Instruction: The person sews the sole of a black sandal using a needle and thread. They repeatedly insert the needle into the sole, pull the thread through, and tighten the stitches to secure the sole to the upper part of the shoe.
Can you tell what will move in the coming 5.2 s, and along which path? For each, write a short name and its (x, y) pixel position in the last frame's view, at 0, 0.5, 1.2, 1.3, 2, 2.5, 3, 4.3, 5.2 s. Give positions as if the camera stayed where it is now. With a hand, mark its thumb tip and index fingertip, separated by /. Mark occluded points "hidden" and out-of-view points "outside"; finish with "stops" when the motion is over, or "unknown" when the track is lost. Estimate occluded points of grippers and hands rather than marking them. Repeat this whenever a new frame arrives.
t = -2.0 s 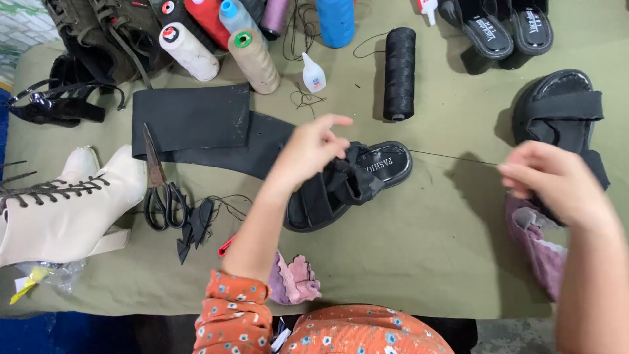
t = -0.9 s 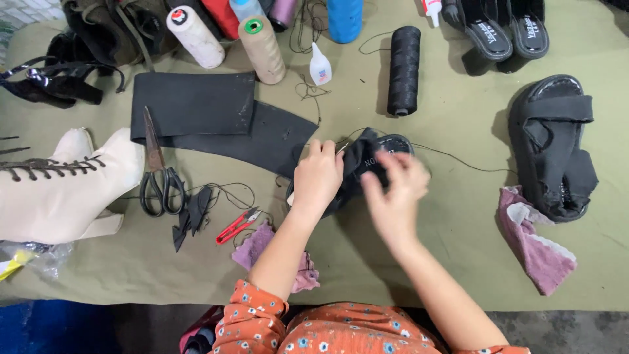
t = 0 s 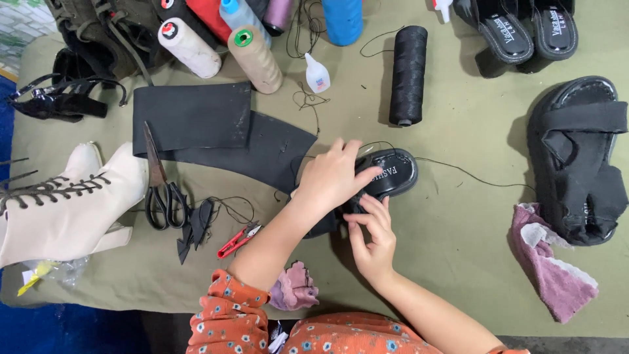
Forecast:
black platform sandal: (359, 189) (347, 194) (357, 199) (358, 199) (350, 206) (354, 195) (357, 194) (357, 193) (355, 198)
wooden-handled sewing awl: (293, 161) (316, 168) (358, 166) (354, 165) (366, 176) (365, 176) (368, 174) (369, 171) (378, 177)
left hand: (371, 171)/(358, 151) (330, 166)/(326, 145) (371, 174)/(366, 149) (364, 178)/(358, 150) (360, 184)/(376, 167) (366, 179)/(371, 168) (368, 177)/(371, 166) (372, 170)/(372, 165) (373, 187)/(364, 187)
right hand: (352, 221)/(347, 219) (350, 216)/(350, 194) (449, 273)/(434, 236) (498, 285)/(483, 247) (346, 215)/(351, 197) (350, 212)/(351, 193) (351, 212)/(350, 195) (350, 212)/(350, 192) (336, 228)/(344, 205)

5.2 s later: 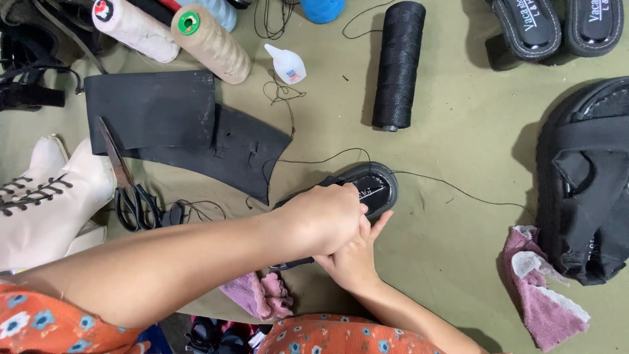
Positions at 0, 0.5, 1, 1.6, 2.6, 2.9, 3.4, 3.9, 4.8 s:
black platform sandal: (336, 214) (334, 209) (328, 205) (327, 205) (334, 210) (334, 212) (333, 212) (330, 220) (308, 299)
wooden-handled sewing awl: (359, 201) (367, 191) (369, 183) (373, 182) hidden hidden hidden (377, 199) (317, 279)
left hand: (350, 215)/(343, 209) (360, 209)/(346, 214) (356, 206)/(347, 208) (362, 209)/(350, 207) (378, 210)/(358, 208) (375, 213)/(356, 204) (378, 201)/(366, 196) (373, 214)/(358, 205) (306, 293)/(280, 288)
right hand: (314, 246)/(324, 220) (317, 241)/(325, 214) (348, 208)/(352, 190) (341, 209)/(343, 191) (319, 251)/(317, 224) (316, 248)/(313, 223) (313, 246)/(317, 218) (313, 244)/(321, 212) (413, 261)/(404, 195)

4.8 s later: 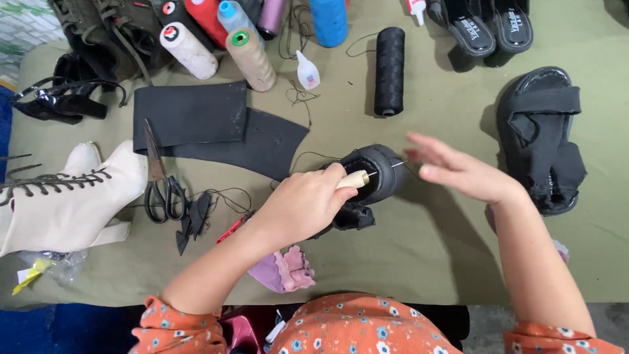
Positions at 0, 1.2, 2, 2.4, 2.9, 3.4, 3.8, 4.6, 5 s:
black platform sandal: (352, 197) (347, 193) (353, 205) (351, 210) (351, 209) (354, 210) (354, 199) stops
wooden-handled sewing awl: (358, 179) (364, 168) (365, 192) (362, 199) (366, 197) (367, 197) (365, 182) stops
length of black thread: (409, 167) (415, 152) (433, 171) (428, 176) (432, 171) (435, 170) (420, 164) (411, 172) (403, 170)
left hand: (350, 189)/(329, 193) (357, 180)/(342, 179) (355, 203)/(334, 202) (352, 210)/(331, 210) (357, 209)/(336, 208) (358, 209)/(339, 208) (357, 195)/(345, 193) stops
right hand: (424, 172)/(410, 137) (424, 149)/(433, 134) (466, 145)/(478, 118) (464, 141)/(481, 119) (468, 139)/(485, 120) (472, 147)/(488, 123) (441, 162)/(460, 129) (423, 172)/(429, 137) (408, 174)/(409, 143)

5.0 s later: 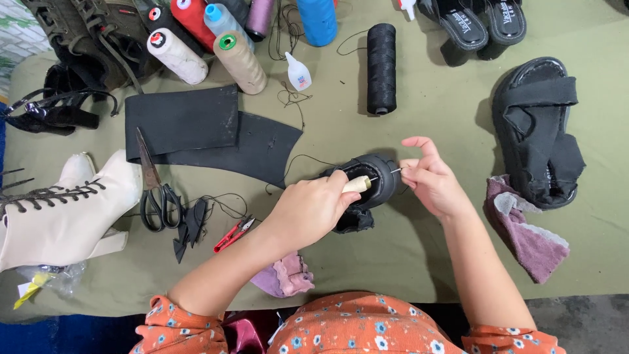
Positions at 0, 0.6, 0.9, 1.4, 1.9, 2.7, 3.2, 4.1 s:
black platform sandal: (352, 203) (398, 164) (370, 171) (387, 174) (398, 171) (391, 174) (380, 169) (386, 172)
wooden-handled sewing awl: (360, 184) (376, 153) (341, 165) (368, 179) (374, 176) (369, 173) (354, 169) (368, 182)
length of black thread: (400, 167) (421, 118) (379, 134) (404, 134) (417, 127) (411, 130) (402, 122) (410, 124)
left hand: (351, 196)/(339, 191) (366, 164)/(364, 159) (342, 179)/(336, 132) (373, 194)/(364, 148) (377, 194)/(381, 148) (373, 186)/(378, 131) (358, 178)/(366, 141) (366, 193)/(382, 152)
right hand: (404, 172)/(403, 141) (412, 145)/(437, 95) (347, 175)/(401, 113) (381, 173)/(427, 114) (398, 167)/(443, 109) (389, 162)/(436, 108) (379, 159)/(420, 103) (394, 161)/(426, 113)

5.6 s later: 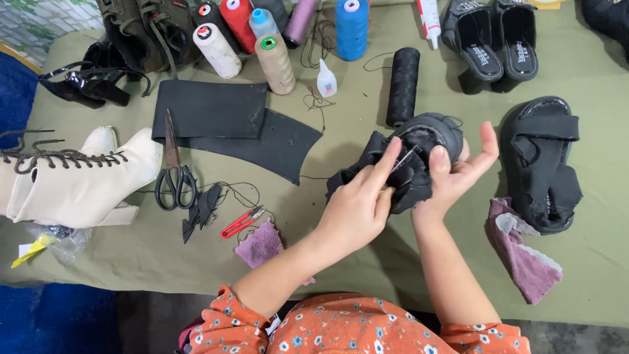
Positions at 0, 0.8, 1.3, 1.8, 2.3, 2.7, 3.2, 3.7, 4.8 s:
black platform sandal: (403, 172) (401, 187) (397, 188) (392, 189) (394, 189) (394, 190) (397, 194) (391, 204) (384, 200)
wooden-handled sewing awl: (388, 175) (375, 178) (371, 177) (368, 174) (367, 167) (365, 182) (309, 147) (371, 197) (393, 195)
length of black thread: (454, 121) (445, 148) (444, 148) (441, 149) (444, 150) (444, 147) (367, 148) (442, 194) (470, 200)
left hand: (385, 189)/(396, 142) (372, 188)/(382, 132) (366, 187)/(388, 128) (362, 183)/(388, 124) (367, 178)/(400, 117) (368, 193)/(405, 128) (327, 143)/(338, 130) (383, 186)/(396, 179) (405, 194)/(412, 201)
right hand: (438, 150)/(486, 132) (426, 172)/(472, 153) (424, 177)/(473, 153) (420, 179)/(470, 154) (422, 180)/(471, 155) (424, 177)/(472, 153) (437, 178)/(470, 164) (445, 207)/(447, 217) (576, 223)/(573, 239)

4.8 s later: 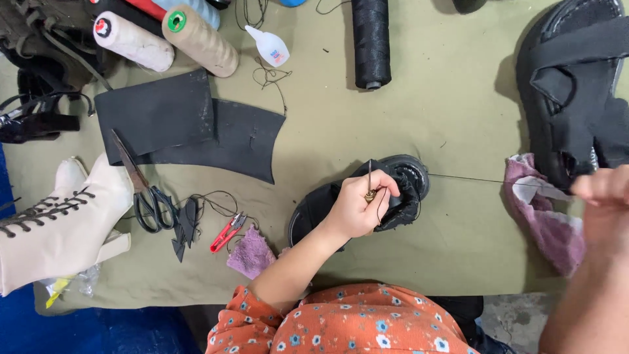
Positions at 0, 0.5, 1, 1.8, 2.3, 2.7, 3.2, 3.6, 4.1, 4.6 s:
black platform sandal: (359, 204) (358, 202) (364, 207) (340, 213) (331, 221) (355, 240) (401, 244) (435, 228) (447, 215) (388, 200)
wooden-handled sewing awl: (370, 195) (368, 193) (332, 203) (281, 244) (256, 251) (244, 230) (241, 235) (258, 274) (256, 276) (145, 216)
length of black thread: (472, 178) (473, 175) (469, 181) (433, 176) (423, 182) (315, 196) (332, 204) (361, 221) (356, 227) (305, 117)
left hand: (385, 190)/(393, 199) (385, 187)/(392, 197) (356, 189)/(369, 194) (307, 240)/(308, 260) (278, 251)/(286, 269) (249, 207)/(261, 213) (238, 207)/(244, 207) (265, 243)/(279, 245) (265, 247)/(278, 245) (160, 199)/(152, 190)

